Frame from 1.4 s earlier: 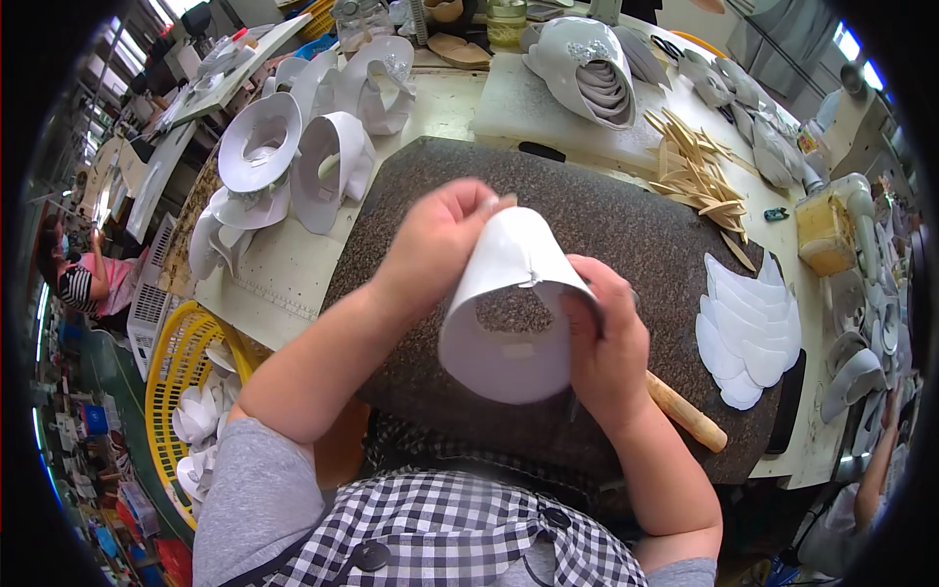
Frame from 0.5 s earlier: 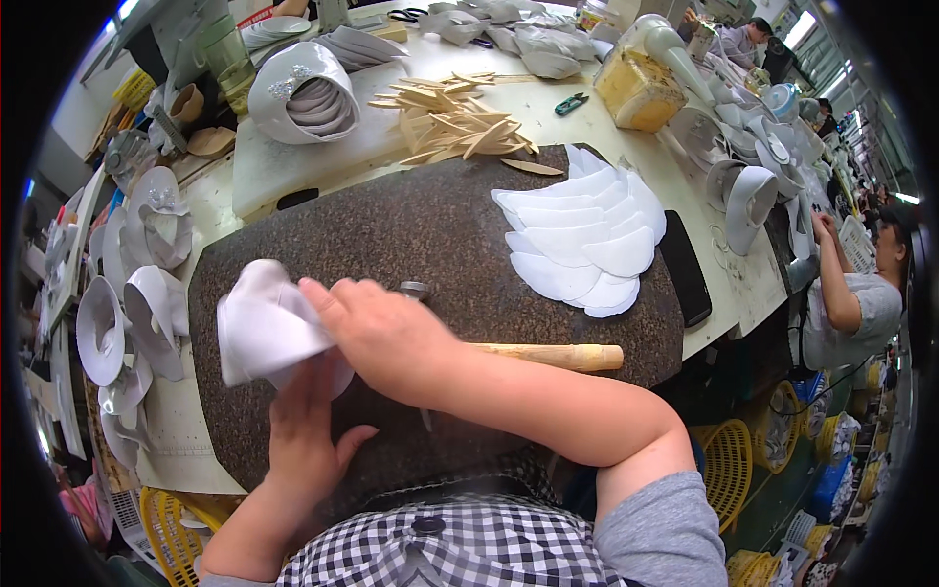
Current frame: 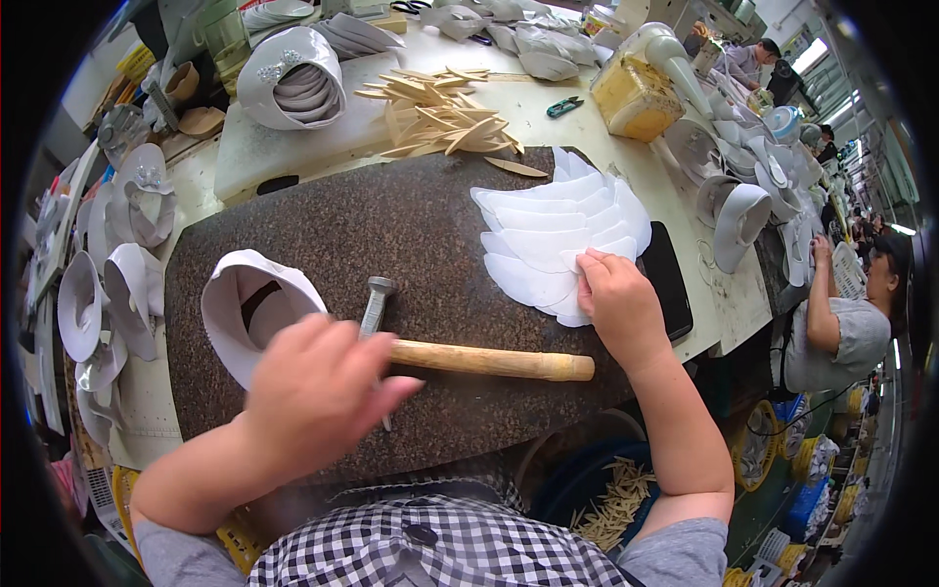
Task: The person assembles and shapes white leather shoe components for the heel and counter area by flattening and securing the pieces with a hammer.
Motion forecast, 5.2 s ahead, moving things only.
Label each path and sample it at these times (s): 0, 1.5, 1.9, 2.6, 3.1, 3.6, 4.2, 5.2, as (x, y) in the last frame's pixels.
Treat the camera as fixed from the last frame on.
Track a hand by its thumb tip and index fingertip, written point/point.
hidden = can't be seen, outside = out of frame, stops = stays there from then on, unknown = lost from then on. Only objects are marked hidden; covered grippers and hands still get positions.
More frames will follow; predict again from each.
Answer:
white leather shoe upper with rhinestones: (261, 311) (271, 361) (269, 353) (272, 351) (271, 350) (264, 349) (262, 340) (229, 357)
white half-moon heel stiffener: (607, 254) (375, 280) (282, 409) (283, 408) (293, 401) (292, 390) (258, 408) hidden
left hand: (397, 389)/(382, 342) (336, 461)/(312, 419) (292, 429)/(266, 392) (286, 412)/(262, 390) (372, 478)/(335, 414) (348, 439)/(323, 397) (237, 420)/(150, 382) (178, 312)/(209, 327)
right hand: (583, 280)/(585, 258) (436, 286)/(441, 261) (328, 383)/(327, 362) (326, 383)/(326, 368) (336, 374)/(328, 360) (339, 350)/(320, 315) (299, 388)/(313, 355) (302, 383)/(273, 370)

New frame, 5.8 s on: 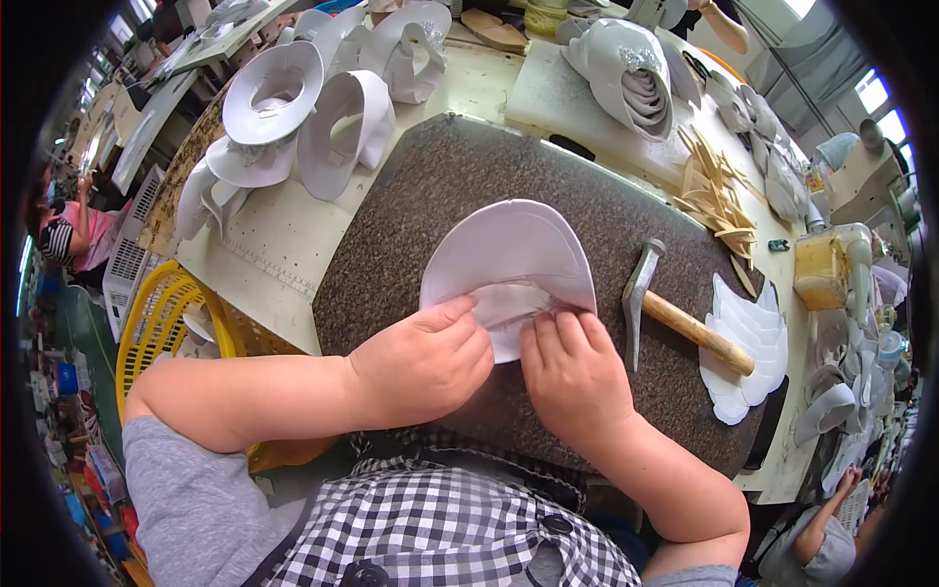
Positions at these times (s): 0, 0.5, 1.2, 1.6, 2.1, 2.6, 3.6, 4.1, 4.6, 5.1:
white leather shoe upper with rhinestones: (508, 276) (538, 241) (525, 251) (541, 263) (542, 298) (538, 299) (550, 314) (561, 314) (519, 322) (519, 306)
thin tan reinforcement strip: hidden hidden (770, 222) (766, 308) hidden hidden hidden hidden hidden hidden
left hand: (463, 367)/(461, 348) (483, 340)/(484, 325) (485, 344)/(507, 333) (484, 366)/(519, 330) (480, 401)/(496, 365) (485, 402)/(492, 366) (506, 396)/(517, 362) (507, 399)/(510, 368) (472, 434)/(483, 412) (467, 429)/(472, 402)
right hand: (533, 359)/(539, 332) (518, 351)/(526, 339) (763, 233)/(763, 234) (751, 348)/(749, 325) (515, 351)/(517, 337) (518, 345)/(520, 336) (534, 361)/(536, 331) (539, 389)/(530, 350) (504, 373)/(497, 358) (508, 359)/(508, 356)

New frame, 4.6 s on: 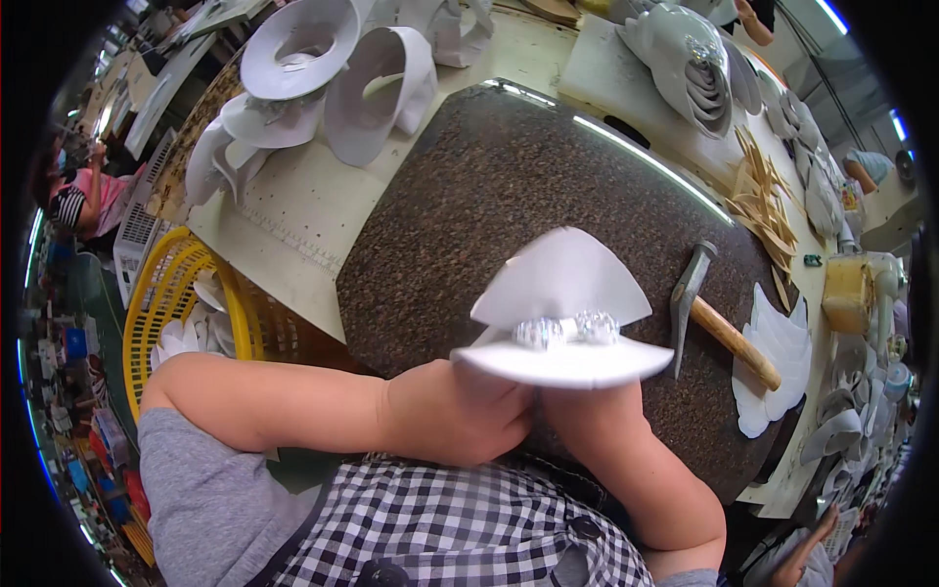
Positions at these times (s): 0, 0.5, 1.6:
white leather shoe upper with rhinestones: (562, 316) (563, 297) (604, 250)
left hand: (502, 432)/(516, 409) (498, 427)/(506, 399) (524, 223)/(530, 186)
right hand: (541, 369)/(536, 352) (545, 353)/(544, 350) (579, 341)/(573, 302)

